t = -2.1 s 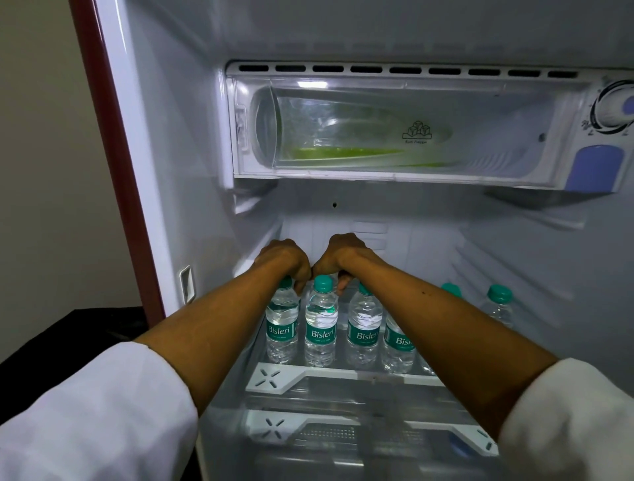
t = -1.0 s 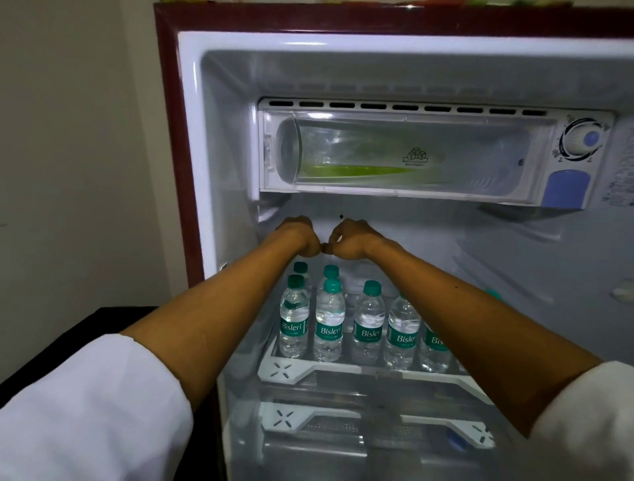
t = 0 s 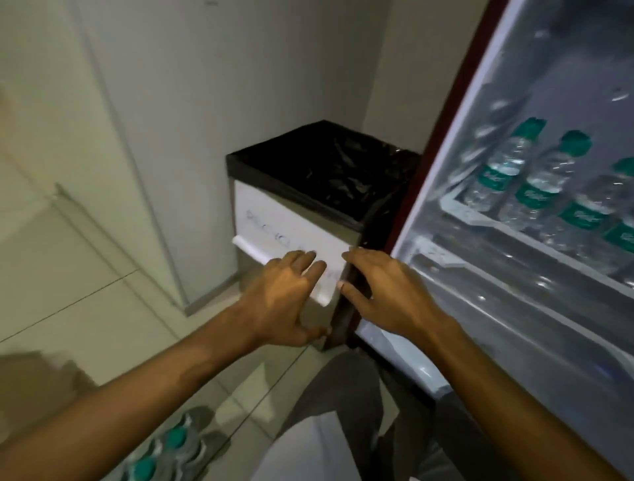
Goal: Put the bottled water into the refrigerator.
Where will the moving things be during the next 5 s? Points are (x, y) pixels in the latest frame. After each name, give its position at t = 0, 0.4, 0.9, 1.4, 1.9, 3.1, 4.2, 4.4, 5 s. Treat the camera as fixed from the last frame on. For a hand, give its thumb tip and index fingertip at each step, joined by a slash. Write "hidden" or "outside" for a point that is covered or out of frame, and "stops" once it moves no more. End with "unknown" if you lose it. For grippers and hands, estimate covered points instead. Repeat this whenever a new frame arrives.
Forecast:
small water bottle with teal cap: hidden hidden (158, 421) (158, 421) (166, 420) (268, 261) outside outside outside
small water bottle with teal cap: hidden hidden (176, 448) (176, 448) (177, 449) (315, 272) outside outside outside
left hand: (326, 332)/(317, 274) (233, 407)/(208, 334) (165, 466)/(138, 393) (155, 459)/(157, 390) (162, 415)/(178, 394) (262, 239)/(271, 231) outside outside outside
right hand: (340, 283)/(344, 252) (219, 363)/(223, 321) (168, 448)/(159, 397) (181, 442)/(159, 399) (184, 428)/(179, 423) (313, 247)/(316, 236) outside outside outside

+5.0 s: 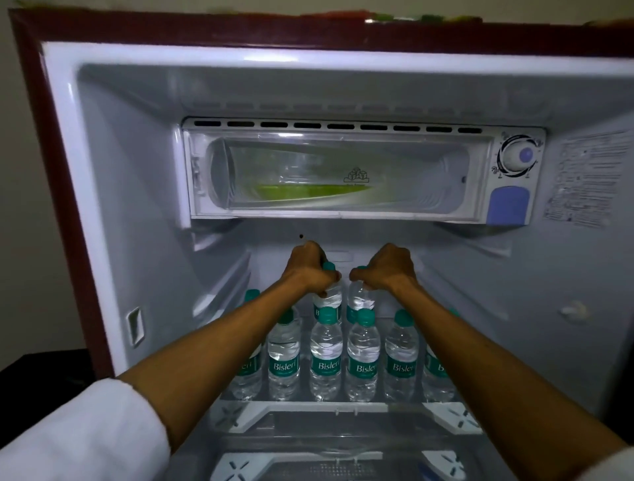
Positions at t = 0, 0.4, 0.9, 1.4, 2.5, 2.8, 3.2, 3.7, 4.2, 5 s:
small water bottle with teal cap: (328, 298) (327, 309) (327, 315) (326, 315) (325, 317) (326, 318) (325, 307) (325, 307) (325, 307) hidden
small water bottle with teal cap: (361, 300) (356, 313) (358, 316) (360, 316) (360, 319) (360, 320) (358, 309) (358, 309) (358, 309) hidden
left hand: (342, 276)/(329, 271) (340, 288)/(327, 282) (341, 298)/(325, 286) (343, 302)/(325, 288) (331, 300)/(324, 289) (333, 300)/(325, 284) (306, 279)/(311, 268) (300, 280)/(290, 267) outside/(237, 388) outside
right hand: (345, 272)/(369, 275) (343, 290)/(368, 285) (348, 297)/(371, 291) (343, 294)/(372, 290) (352, 292)/(369, 275) (350, 292)/(370, 276) (353, 269)/(372, 284) (313, 304)/(321, 280) outside/(259, 391) outside

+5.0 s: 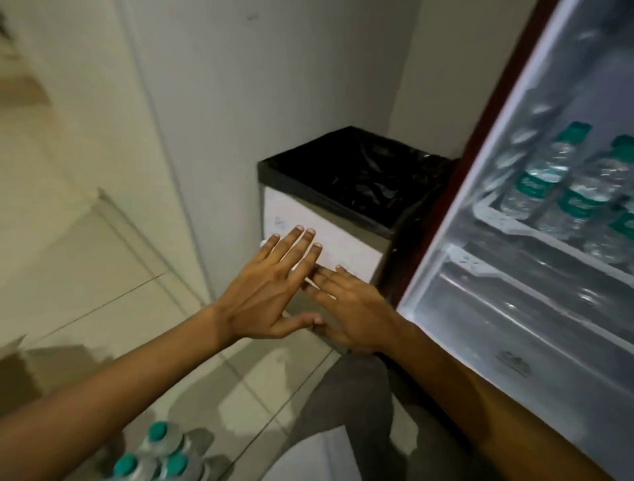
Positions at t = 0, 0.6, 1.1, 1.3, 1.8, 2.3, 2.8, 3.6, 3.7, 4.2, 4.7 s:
small water bottle with teal cap: hidden (130, 472) (130, 472) (130, 472) (137, 471) (153, 429) (265, 329) outside outside outside outside
small water bottle with teal cap: hidden (154, 447) (154, 447) (154, 447) (158, 446) (201, 402) (296, 303) outside outside outside outside
left hand: (325, 313)/(316, 246) (157, 446)/(134, 383) (141, 478)/(120, 434) (139, 472)/(128, 433) (137, 466)/(136, 443) (158, 421)/(154, 405) (274, 312)/(266, 304) outside outside outside outside
right hand: (306, 319)/(304, 283) (155, 447)/(142, 398) (163, 475)/(139, 447) (163, 459)/(140, 445) (178, 442)/(155, 435) (204, 392)/(193, 380) (288, 286)/(287, 274) outside outside outside outside

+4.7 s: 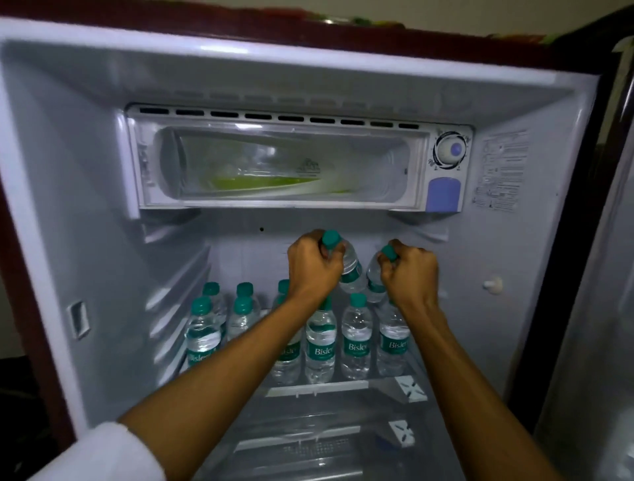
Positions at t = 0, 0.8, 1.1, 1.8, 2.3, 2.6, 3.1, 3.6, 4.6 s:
small water bottle with teal cap: (346, 265) (359, 296) (357, 295) stops
small water bottle with teal cap: (378, 277) (380, 305) stops
left hand: (340, 243)/(335, 246) (367, 291)/(357, 284) (364, 290)/(354, 281) (358, 280)/(348, 266) (348, 286)/(359, 274) (345, 281)/(355, 265) (318, 307)/(302, 265) outside/(197, 404) unknown
right hand: (383, 252)/(390, 247) (380, 283)/(391, 272) (381, 281)/(393, 270) (384, 278)/(399, 271) (377, 283)/(398, 272) (377, 278)/(396, 264) (324, 292)/(330, 268) (200, 471)/(206, 449) unknown

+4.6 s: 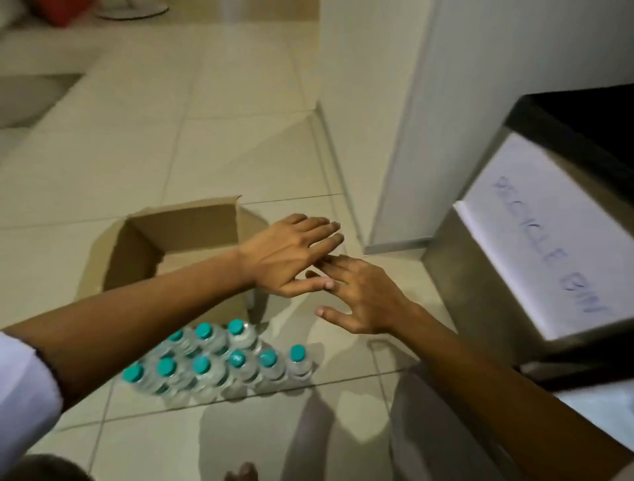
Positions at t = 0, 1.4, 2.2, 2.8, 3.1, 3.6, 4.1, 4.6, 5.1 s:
small water bottle with teal cap: (273, 369) (291, 364) outside hidden hidden hidden hidden hidden hidden
small water bottle with teal cap: (300, 365) (316, 353) outside hidden hidden hidden hidden hidden hidden
left hand: (333, 276)/(334, 234) (288, 361)/(299, 341) (602, 293)/(631, 282) unknown
right hand: (315, 306)/(313, 275) (314, 345)/(310, 333) outside unknown

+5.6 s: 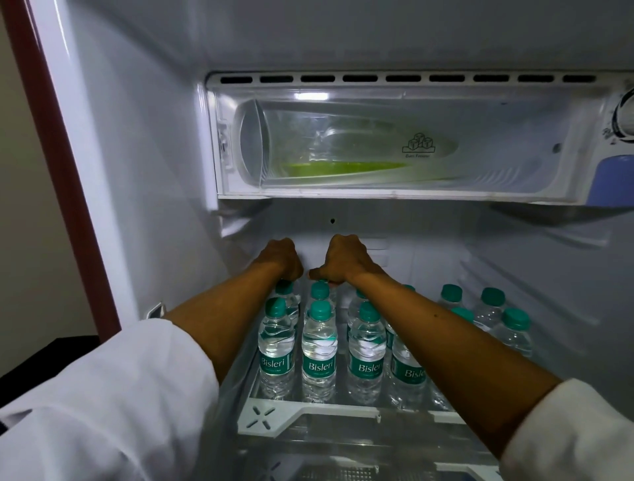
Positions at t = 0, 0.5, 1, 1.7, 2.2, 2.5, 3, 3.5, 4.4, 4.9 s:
left hand: (295, 272)/(285, 258) (292, 270)/(282, 255) (297, 252)/(281, 245) outside/(258, 431) outside unknown
right hand: (305, 273)/(331, 265) (307, 274)/(333, 259) (328, 247)/(338, 251) outside/(256, 439) outside unknown

